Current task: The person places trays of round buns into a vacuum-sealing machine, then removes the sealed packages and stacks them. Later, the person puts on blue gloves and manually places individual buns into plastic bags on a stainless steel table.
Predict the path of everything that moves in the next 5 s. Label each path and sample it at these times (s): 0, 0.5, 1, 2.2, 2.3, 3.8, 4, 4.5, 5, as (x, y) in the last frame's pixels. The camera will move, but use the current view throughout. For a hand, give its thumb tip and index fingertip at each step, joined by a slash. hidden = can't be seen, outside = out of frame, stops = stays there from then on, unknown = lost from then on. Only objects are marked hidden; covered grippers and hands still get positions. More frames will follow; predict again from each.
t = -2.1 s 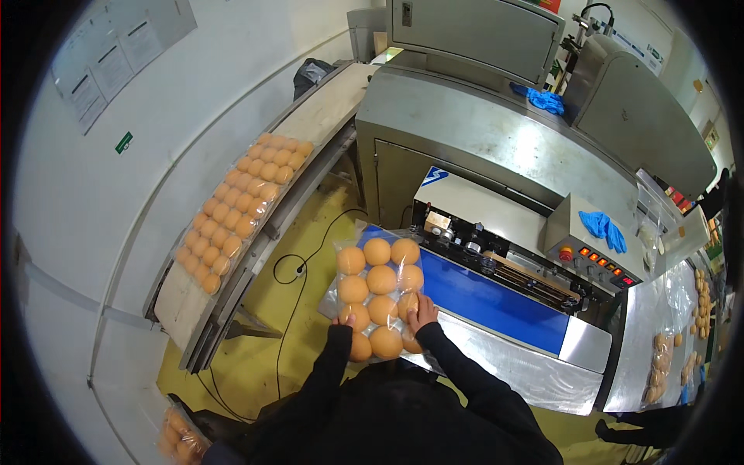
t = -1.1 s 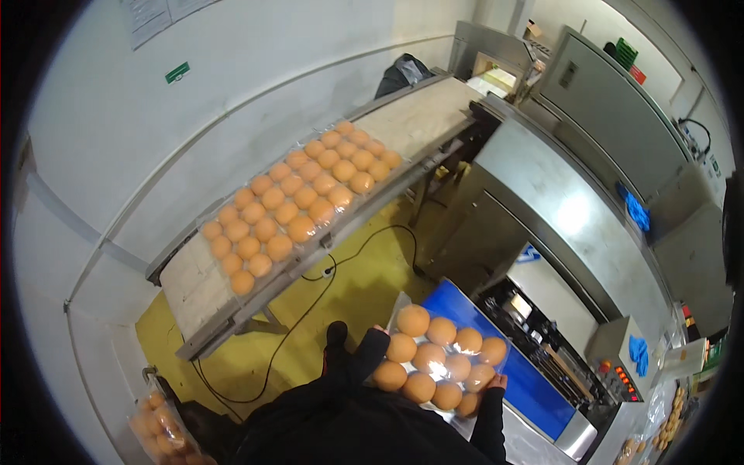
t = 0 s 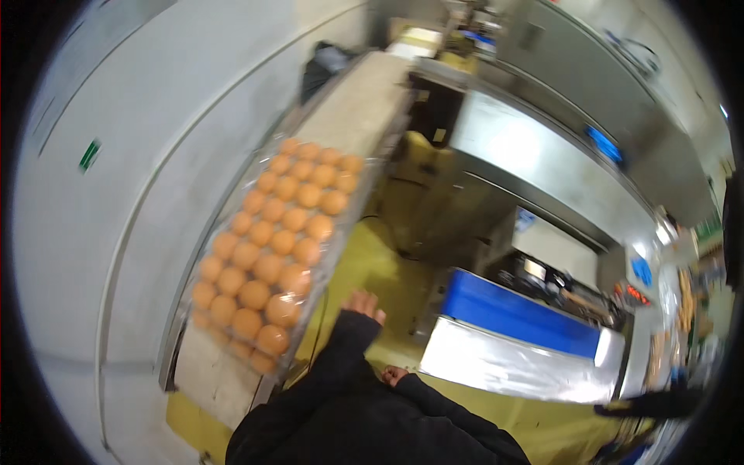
clear bag of twelve buns: (657, 355) (657, 355) (657, 355) (656, 354) (656, 356) (616, 371) (612, 371) (617, 366) (619, 361)
left hand: (381, 314)/(372, 296) (520, 406)/(524, 397) (590, 379)/(593, 376) (640, 320)/(635, 324) (640, 320)/(635, 324) (586, 321)/(583, 323) (586, 322)/(583, 322) (592, 318)/(588, 322) (590, 310)/(587, 313)
right hand: (380, 371)/(384, 375) (489, 421)/(483, 424) (552, 421)/(549, 423) (632, 384)/(630, 386) (631, 386)/(630, 387) (620, 325)/(616, 325) (611, 329)/(608, 331) (614, 325)/(612, 328) (620, 326)/(617, 329)

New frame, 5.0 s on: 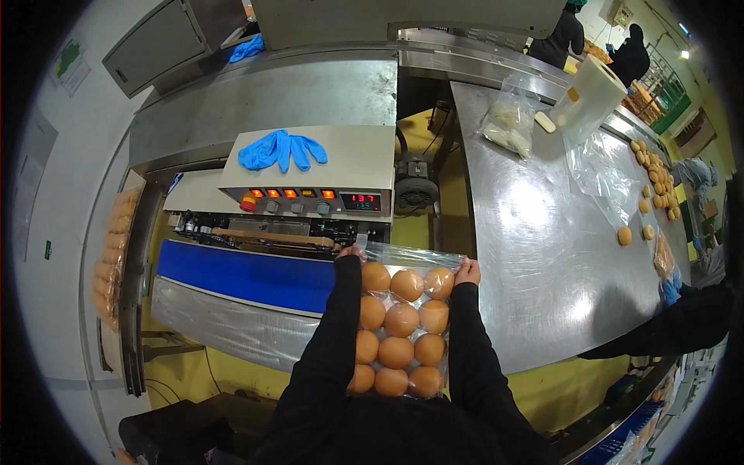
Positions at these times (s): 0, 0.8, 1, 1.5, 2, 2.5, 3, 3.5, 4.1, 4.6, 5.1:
clear bag of twelve buns: (400, 329) (391, 326) (378, 321) (340, 312) (289, 310) (258, 309) (215, 302) (180, 297) (161, 289) (154, 290) (147, 301)
left hand: (356, 243)/(359, 249) (342, 254)/(343, 255) (327, 252)/(327, 254) (294, 248)/(294, 252) (268, 248)/(270, 250) (242, 244)/(247, 246) (228, 293)/(220, 279) (207, 307)/(205, 295) (185, 303)/(185, 299) (178, 310)/(179, 314) (191, 337)/(196, 335)
right hand: (465, 256)/(462, 263) (454, 249)/(452, 256) (438, 244)/(436, 251) (402, 240)/(400, 248) (377, 239)/(377, 245) (296, 316)/(313, 302) (254, 324)/(266, 308) (237, 318)/(246, 304) (208, 311)/(214, 296) (199, 306)/(201, 288) (206, 298)/(206, 281)

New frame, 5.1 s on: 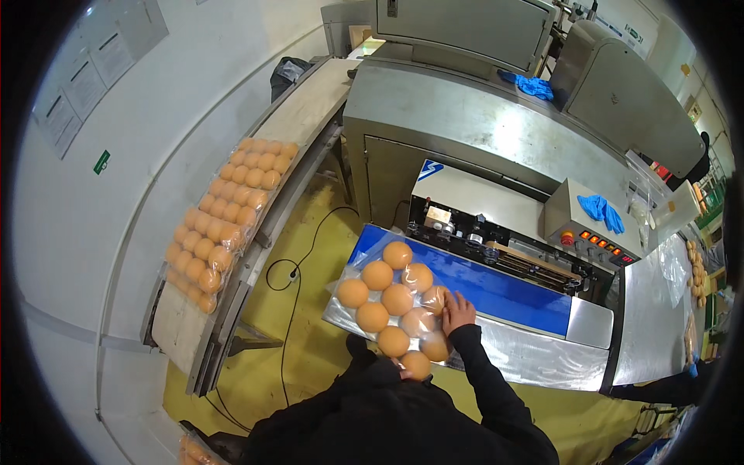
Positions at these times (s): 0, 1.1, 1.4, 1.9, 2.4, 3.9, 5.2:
clear bag of twelve buns: (399, 309) (243, 201) (240, 202) (235, 197) stops
clear bag of twelve buns: (691, 339) (691, 339) (691, 339) (691, 339) (691, 339) (602, 329) (539, 364)
left hand: (409, 354)/(404, 351) (217, 188)/(217, 189) (202, 199)/(201, 199) (349, 249)/(351, 241) (501, 392)/(505, 389) (617, 294)/(614, 291) (559, 295)/(556, 299)
right hand: (447, 311)/(453, 293) (311, 209)/(311, 212) (277, 212)/(281, 213) (364, 319)/(360, 326) (484, 417)/(481, 417) (617, 379)/(613, 381) (596, 312)/(593, 314)

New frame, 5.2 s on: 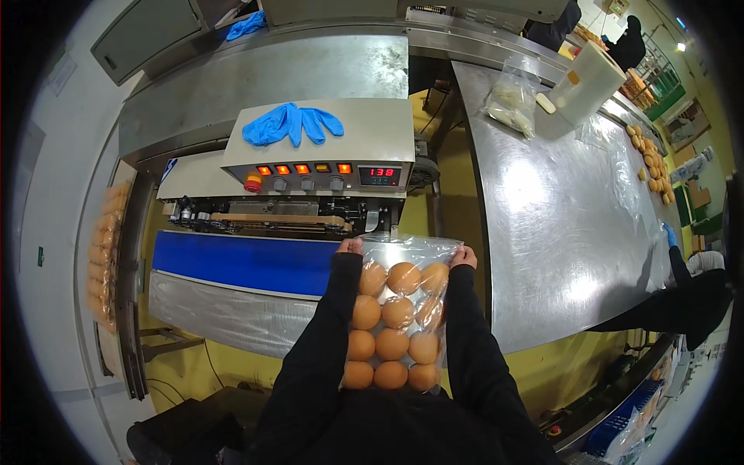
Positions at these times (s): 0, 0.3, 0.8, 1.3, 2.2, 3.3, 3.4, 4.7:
clear bag of twelve buns: (395, 322) (404, 316) (422, 301) (422, 298) (351, 291) (246, 287) (236, 288) (107, 284)
left hand: (359, 240)/(360, 245) (363, 234)/(360, 247) (367, 219)/(374, 230) (364, 236)/(365, 240) (299, 232)/(300, 235) (233, 234)/(237, 236) (228, 242)/(232, 243) (190, 293)/(189, 284)
right hand: (459, 246)/(456, 249) (459, 242)/(457, 246) (476, 234)/(472, 239) (475, 235)/(472, 239) (411, 221)/(410, 226) (359, 193)/(366, 204) (339, 221)/(349, 225) (207, 295)/(220, 280)

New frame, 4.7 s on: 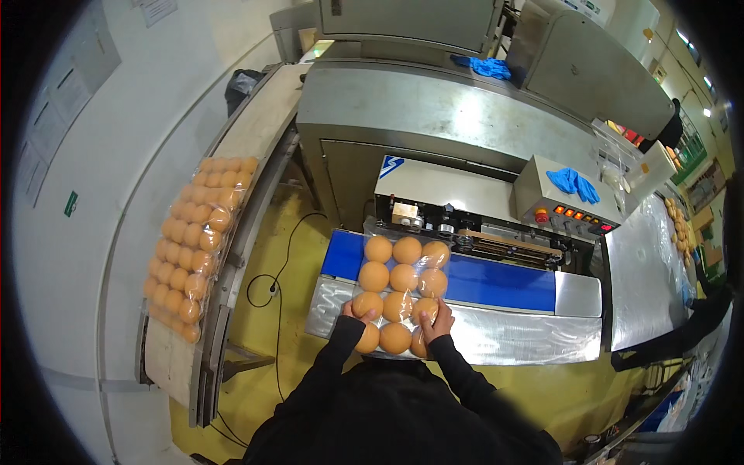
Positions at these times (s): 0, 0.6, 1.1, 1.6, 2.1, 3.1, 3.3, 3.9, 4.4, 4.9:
clear bag of twelve buns: (401, 293) (371, 294) (375, 312) (377, 304) (315, 278) (225, 187) (222, 187) (220, 179) (232, 161) (232, 161)
left hand: (372, 312)/(355, 301) (346, 320)/(332, 318) (402, 346)/(395, 342) (329, 291)/(325, 295) (266, 256)/(266, 261) (195, 186)/(193, 190) (192, 185)/(188, 189) (202, 200)/(194, 191) (205, 255)/(195, 242) (237, 248)/(227, 229)
right hand: (423, 314)/(440, 299) (397, 309)/(409, 289) (418, 298)/(422, 279) (439, 294)/(437, 296) (394, 276)/(393, 280) (273, 169)/(275, 174) (268, 172)/(271, 176) (262, 180)/(276, 179) (267, 250)/(273, 246) (286, 292)/(288, 300)

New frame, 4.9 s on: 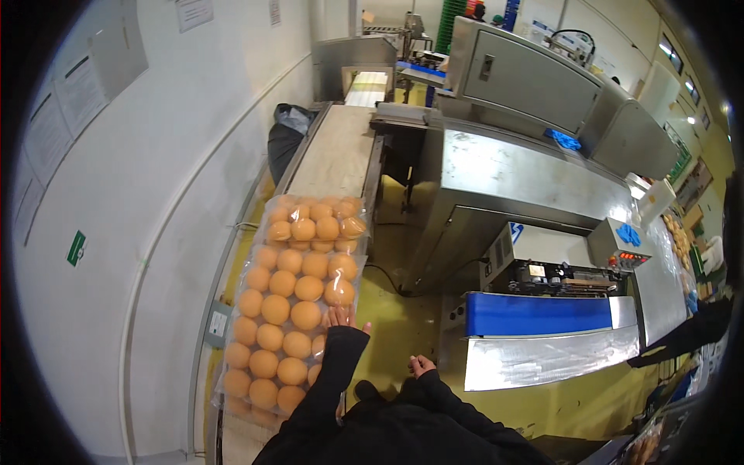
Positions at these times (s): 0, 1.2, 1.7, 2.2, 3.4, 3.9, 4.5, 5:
blue disposable glove: hidden hidden hidden hidden (647, 360) (654, 355) (666, 331) (678, 306)
left hand: (366, 324)/(349, 304) (338, 229)/(326, 218) (505, 423)/(502, 419) (582, 372)/(582, 368) (654, 352)/(649, 357) (662, 349)/(659, 347) (670, 329)/(668, 328) (685, 316)/(683, 317)
right hand: (411, 358)/(412, 365) (443, 416)/(443, 421) (481, 421)/(480, 426) (505, 430)/(504, 435) (648, 358)/(646, 358) (647, 359)/(646, 358) (663, 333)/(660, 332) (673, 306)/(672, 301)

